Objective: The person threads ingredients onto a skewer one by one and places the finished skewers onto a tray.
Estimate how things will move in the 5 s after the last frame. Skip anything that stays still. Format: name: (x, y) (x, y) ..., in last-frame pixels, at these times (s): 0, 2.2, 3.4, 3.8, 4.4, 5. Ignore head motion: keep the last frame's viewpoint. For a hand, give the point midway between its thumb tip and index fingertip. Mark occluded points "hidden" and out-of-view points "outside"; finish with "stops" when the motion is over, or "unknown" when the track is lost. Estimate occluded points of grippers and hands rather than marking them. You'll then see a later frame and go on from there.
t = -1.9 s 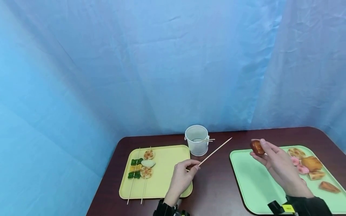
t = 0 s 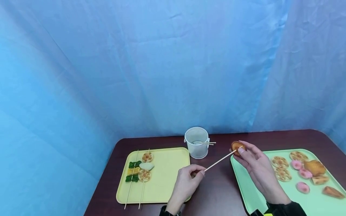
brown mushroom cap: (237, 148) (212, 166) stops
lotus root slice: (283, 175) (283, 175) hidden (278, 169) (261, 154) (254, 144)
right hand: (240, 145) (283, 175) unknown

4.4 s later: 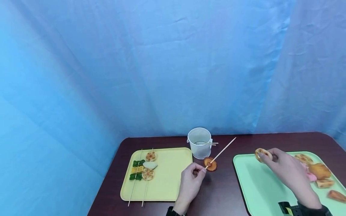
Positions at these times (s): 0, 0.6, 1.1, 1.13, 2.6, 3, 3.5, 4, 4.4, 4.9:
wooden skewer: (216, 158) (220, 160) (222, 162) (222, 162) (223, 162) (224, 162) (223, 162) (221, 162) (220, 164) (215, 166)
brown mushroom cap: (210, 164) (212, 166) (214, 168) (214, 168) (217, 168) (217, 168) (216, 167) (215, 167) (214, 168) (210, 170)
lotus root slice: (263, 155) (255, 145) (254, 145) (254, 145) (241, 150) (234, 155) (228, 159) (226, 160) (225, 160) (219, 163)
right hand: (264, 155) (256, 143) (255, 143) (255, 144) (243, 149) (236, 154) (230, 157) (237, 154) (257, 147) (272, 152)

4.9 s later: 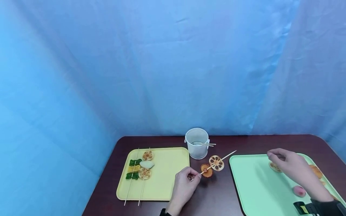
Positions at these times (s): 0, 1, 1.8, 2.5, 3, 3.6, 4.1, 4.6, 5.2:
lotus root slice: (276, 167) (276, 165) (277, 165) (269, 155) (260, 151) (243, 148) (240, 147) (232, 152) (230, 154)
right hand: (267, 153) (275, 162) (276, 165) (269, 154) (261, 147) (245, 146) (243, 145) (236, 149) (233, 151)

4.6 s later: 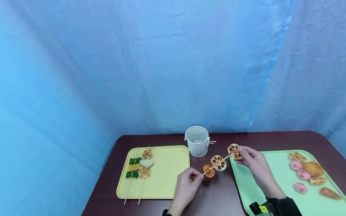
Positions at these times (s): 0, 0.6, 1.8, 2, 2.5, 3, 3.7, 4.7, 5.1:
wooden skewer: (214, 166) (214, 170) (214, 169) (214, 169) (214, 169) (213, 168) (183, 171) (156, 171) (156, 172)
brown mushroom cap: (209, 170) (209, 171) (210, 170) (209, 170) (209, 170) (207, 169) (181, 173) (157, 169) (158, 170)
lotus root slice: (218, 163) (218, 163) (219, 163) (218, 164) (218, 163) (215, 162) (188, 164) (158, 158) (158, 160)
lotus root slice: (235, 152) (232, 153) (229, 156) (228, 157) (230, 156) (227, 155) (197, 155) (159, 149) (159, 151)
left hand: (202, 176) (203, 176) (204, 175) (203, 175) (203, 174) (201, 173) (176, 177) (158, 175) (158, 177)
right hand: (238, 147) (235, 150) (230, 155) (228, 156) (231, 154) (240, 148) stops

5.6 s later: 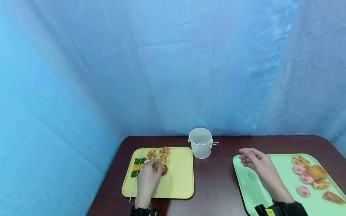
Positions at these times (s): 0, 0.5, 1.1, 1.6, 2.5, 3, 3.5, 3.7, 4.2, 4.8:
wooden skewer: (208, 142) (208, 142) (208, 142) (208, 142) (226, 133) (216, 135) (197, 144) (193, 147) (185, 145) (180, 144)
left hand: (163, 163) (188, 147) (196, 154) (198, 155) (192, 149) (189, 143) (201, 145) (202, 147) (195, 147) (188, 152)
right hand: (242, 150) (237, 147) (220, 143) (216, 143) (252, 135) (253, 138) (232, 148) (227, 150) (235, 151) (267, 152)

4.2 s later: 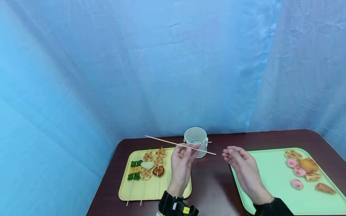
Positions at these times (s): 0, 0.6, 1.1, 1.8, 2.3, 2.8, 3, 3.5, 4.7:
wooden skewer: (181, 145) (176, 144) (192, 153) (200, 156) (202, 156) (204, 157) (206, 157) (210, 160) (213, 161)
pink meatball: (297, 184) (297, 184) (297, 184) (293, 182) (282, 165) (258, 146) (254, 144) (242, 145) (230, 144)
left hand: (191, 146) (184, 152) (188, 159) (191, 161) (193, 162) (196, 163) (197, 164) (202, 167) (207, 168)
right hand: (229, 148) (261, 148) (285, 170) (293, 177) (276, 162) (254, 144) (251, 142) (243, 142) (231, 142)

